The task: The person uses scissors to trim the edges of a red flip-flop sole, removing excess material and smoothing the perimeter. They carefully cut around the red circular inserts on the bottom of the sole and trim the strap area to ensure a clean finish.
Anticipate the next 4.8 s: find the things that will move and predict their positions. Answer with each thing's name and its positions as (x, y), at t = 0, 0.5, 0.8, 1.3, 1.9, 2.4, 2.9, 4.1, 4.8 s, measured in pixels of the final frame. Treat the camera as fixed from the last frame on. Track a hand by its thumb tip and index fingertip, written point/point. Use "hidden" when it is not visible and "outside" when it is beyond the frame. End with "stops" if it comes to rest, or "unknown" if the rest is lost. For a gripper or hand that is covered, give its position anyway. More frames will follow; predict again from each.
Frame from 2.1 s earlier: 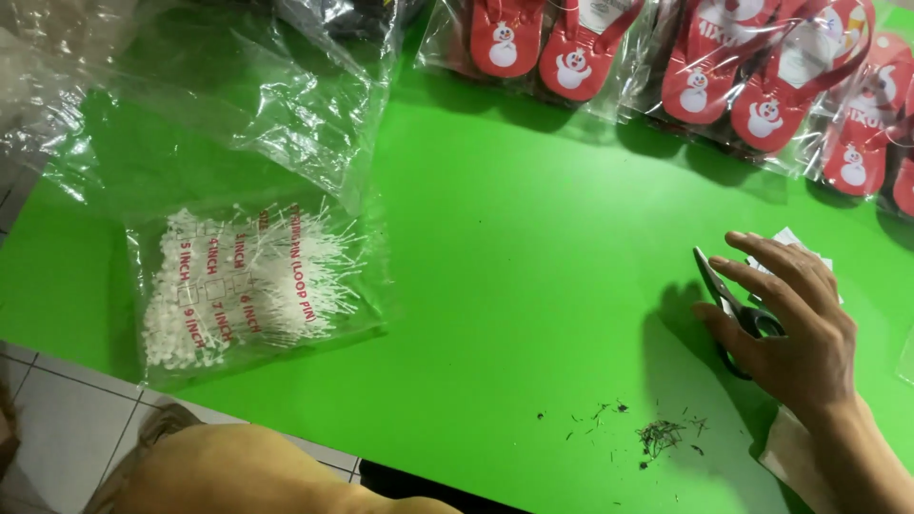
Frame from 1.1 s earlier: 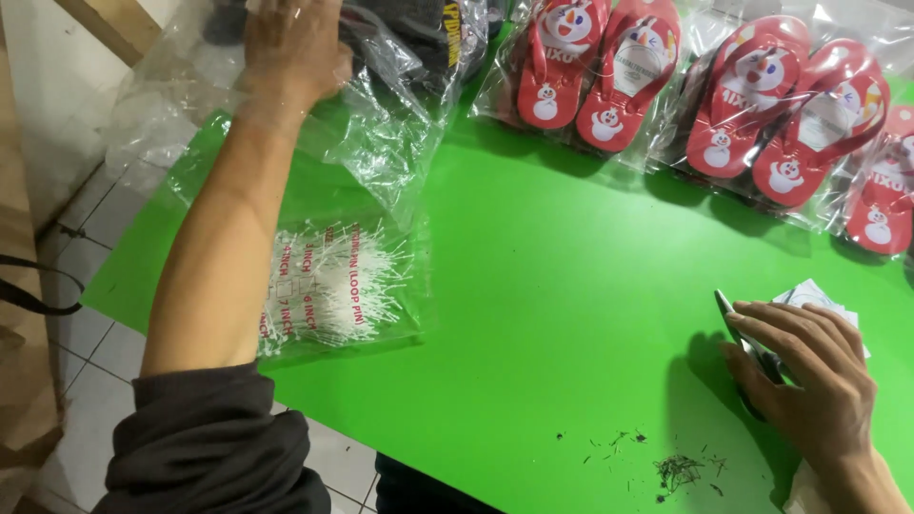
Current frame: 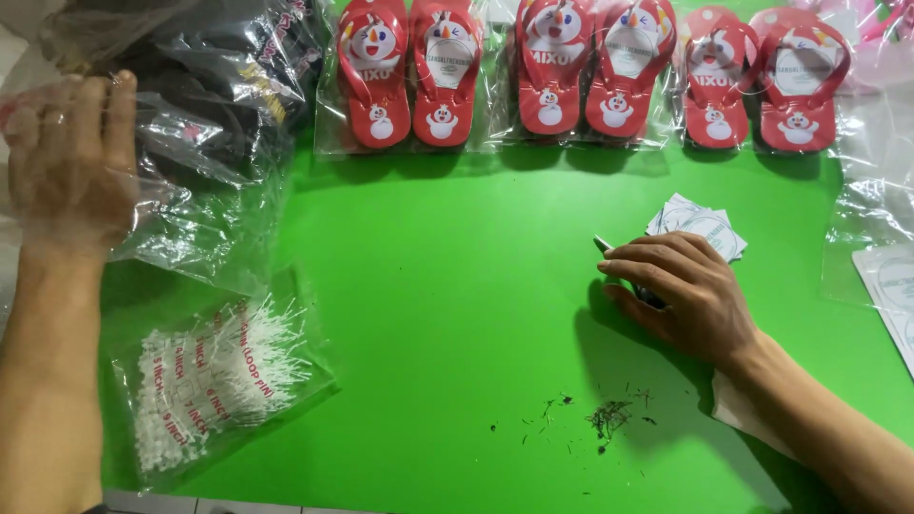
black-handled scissors: (633, 283) (633, 283) (633, 283) (633, 283) (633, 283) (633, 283) (633, 283) (592, 337) (582, 340)
red flip-flop with black sole: hidden (152, 378) (394, 396) (549, 285) (558, 258) (554, 253) (488, 223) (499, 240) (502, 245)
red flip-flop with black sole: hidden (173, 347) (404, 297) (473, 213) (433, 213) stops
left hand: (134, 123)/(118, 73) (161, 413)/(132, 337) (385, 390)/(408, 329) (489, 274)/(505, 246) (399, 217)/(424, 229) (528, 322)/(492, 259) (508, 306)/(487, 242) (475, 292)/(461, 211) (480, 285)/(472, 217)
right hand: (608, 293)/(604, 270) (610, 291)/(607, 269) (611, 302)/(614, 283) (565, 387)/(576, 281) (581, 354)/(627, 255) (583, 363)/(632, 258) (613, 329)/(626, 280) (606, 378)/(603, 317) (601, 368)/(593, 325)

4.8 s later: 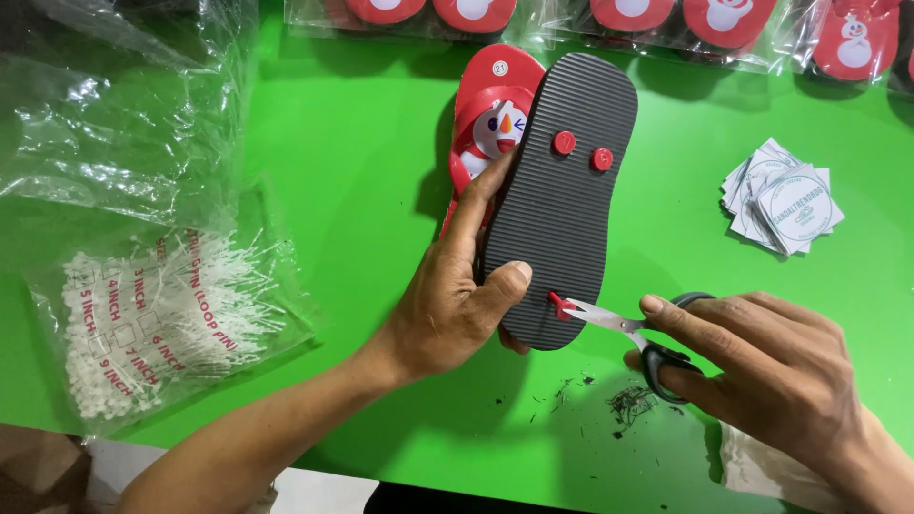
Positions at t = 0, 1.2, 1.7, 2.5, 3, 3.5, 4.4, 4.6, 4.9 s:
black-handled scissors: (633, 328) (648, 326) (641, 317) (648, 317) (643, 321) (661, 311) (641, 335) (650, 335) (650, 333)
red flip-flop with black sole: (561, 203) (577, 205) (548, 200) (544, 196) (549, 200) (548, 187) (586, 168) (608, 168) (621, 168)
left hand: (527, 262)/(518, 153) (565, 305)/(562, 229) (559, 288)/(540, 226) (560, 286)/(536, 222) (564, 289)/(540, 226) (556, 283)/(536, 219) (565, 316)/(548, 261) (560, 316)/(550, 269) (567, 324)/(557, 273)
right hand: (645, 360)/(649, 311) (643, 376)/(651, 306) (646, 346)/(663, 301) (647, 341)/(666, 301) (647, 346)/(662, 305) (653, 352)/(675, 299) (653, 377)/(647, 315) (655, 378)/(655, 314) (661, 373)/(655, 314)

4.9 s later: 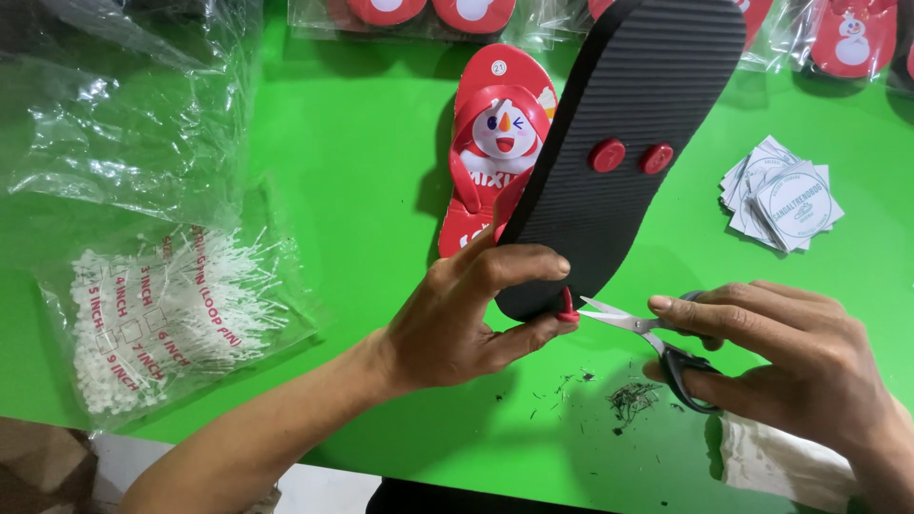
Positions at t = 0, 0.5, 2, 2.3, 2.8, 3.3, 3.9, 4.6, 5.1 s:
black-handled scissors: (646, 327) (666, 304) (827, 252) (853, 255) (806, 254) (792, 281) (765, 307) (692, 317) (670, 294)
red flip-flop with black sole: (617, 164) (559, 162) (674, 228) (696, 213) (687, 222) (616, 262) (578, 266) (580, 270) (528, 250)
left hand: (564, 320)/(554, 269) (568, 326)/(529, 244) (585, 330)/(576, 330) (593, 330)/(581, 330) (616, 365)/(593, 346) (586, 355)/(581, 344) (597, 348)/(587, 323) (522, 261)/(522, 228) (459, 225)/(468, 207)
right hand: (659, 369)/(653, 310) (659, 369)/(673, 296) (716, 301)/(760, 240) (723, 317)/(780, 237) (706, 310)/(742, 252) (689, 337)/(733, 275) (682, 356)/(724, 286) (678, 331)/(708, 284) (693, 346)/(692, 277)

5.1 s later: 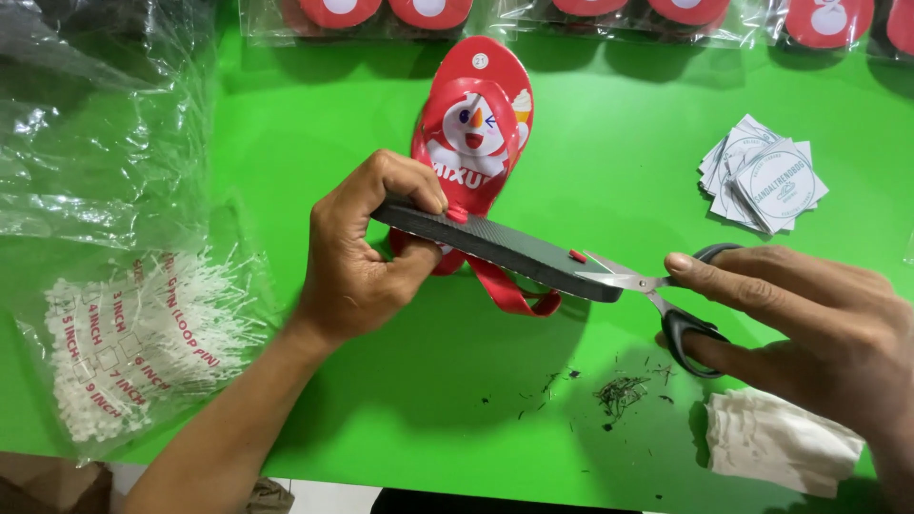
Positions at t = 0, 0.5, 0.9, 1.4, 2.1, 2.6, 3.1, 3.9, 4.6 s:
black-handled scissors: (651, 286) (651, 292) (661, 289) (649, 317) (644, 332) (646, 327) (643, 324) (640, 324) (633, 314)
red flip-flop with black sole: (497, 253) (484, 234) (474, 228) (484, 251) (482, 257) (484, 257) (488, 257) (481, 254) (479, 249)
left hand: (425, 231)/(430, 213) (406, 219)/(392, 199) (385, 196)/(371, 188) (401, 191)/(395, 190) (401, 187)/(396, 190) (405, 190)/(399, 192) (406, 199)/(403, 197) (402, 205)/(398, 194) (398, 217)/(398, 200)
right hand: (677, 337)/(670, 268) (669, 340)/(669, 273) (666, 339)/(691, 274) (656, 362)/(673, 300) (659, 369)/(670, 316) (660, 364)/(666, 312) (653, 371)/(664, 311) (655, 363)/(659, 310) (651, 354)/(649, 305)

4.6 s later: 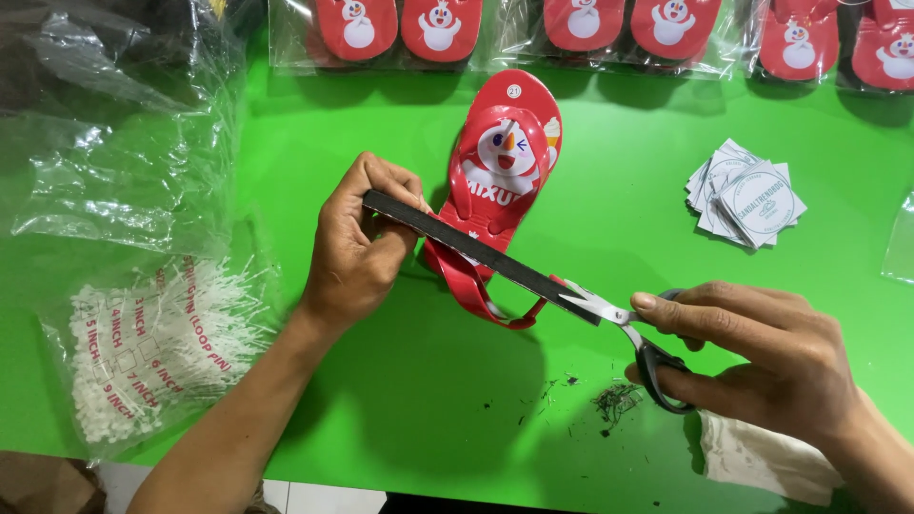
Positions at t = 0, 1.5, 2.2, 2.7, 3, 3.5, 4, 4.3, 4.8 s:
red flip-flop with black sole: (480, 257) (481, 264) (484, 272) (493, 288) (491, 290) (488, 288) (490, 284) (492, 285) (499, 292)
left hand: (406, 227)/(407, 211) (420, 234)/(416, 222) (424, 240)/(420, 232) (425, 263)/(432, 259) (423, 262)/(431, 261) (420, 264)/(425, 261) (434, 254)/(431, 254) (439, 255)/(433, 254) (441, 263)/(440, 257)

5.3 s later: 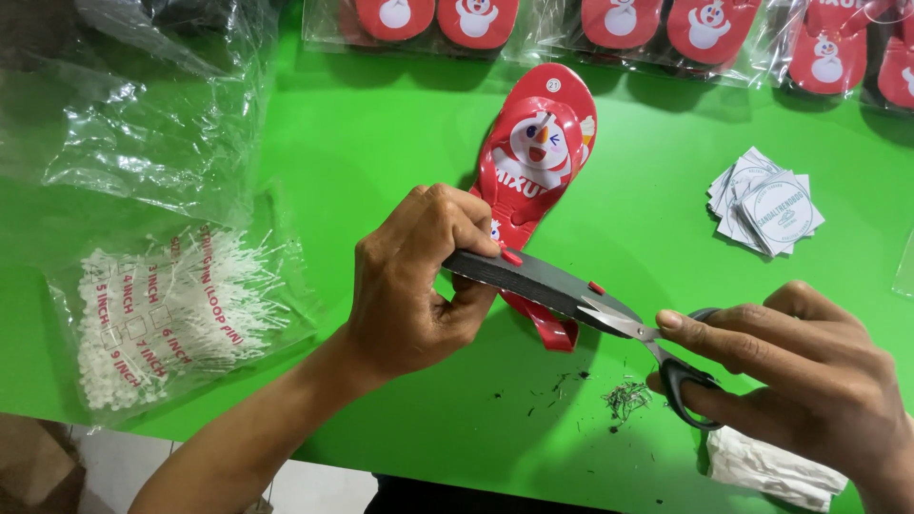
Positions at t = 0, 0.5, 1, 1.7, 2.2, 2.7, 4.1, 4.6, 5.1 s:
black-handled scissors: (647, 336) (647, 336) (643, 339) (644, 339) (640, 338) (637, 339) (625, 320) (619, 315) (616, 310)
left hand: (483, 251)/(484, 251) (482, 257)/(489, 255) (492, 260)/(496, 260) (491, 262)/(498, 260) (491, 262)/(497, 259) (495, 263)/(501, 260) (488, 258)/(493, 254) (482, 259)/(487, 251) (487, 255)/(485, 251)
right hand: (666, 371)/(662, 322) (665, 371)/(661, 323) (672, 377)/(662, 325) (668, 372)/(662, 326) (666, 370)/(660, 325) (658, 372)/(654, 328) (644, 357)/(641, 309) (644, 355)/(636, 308) (642, 351)/(635, 305)

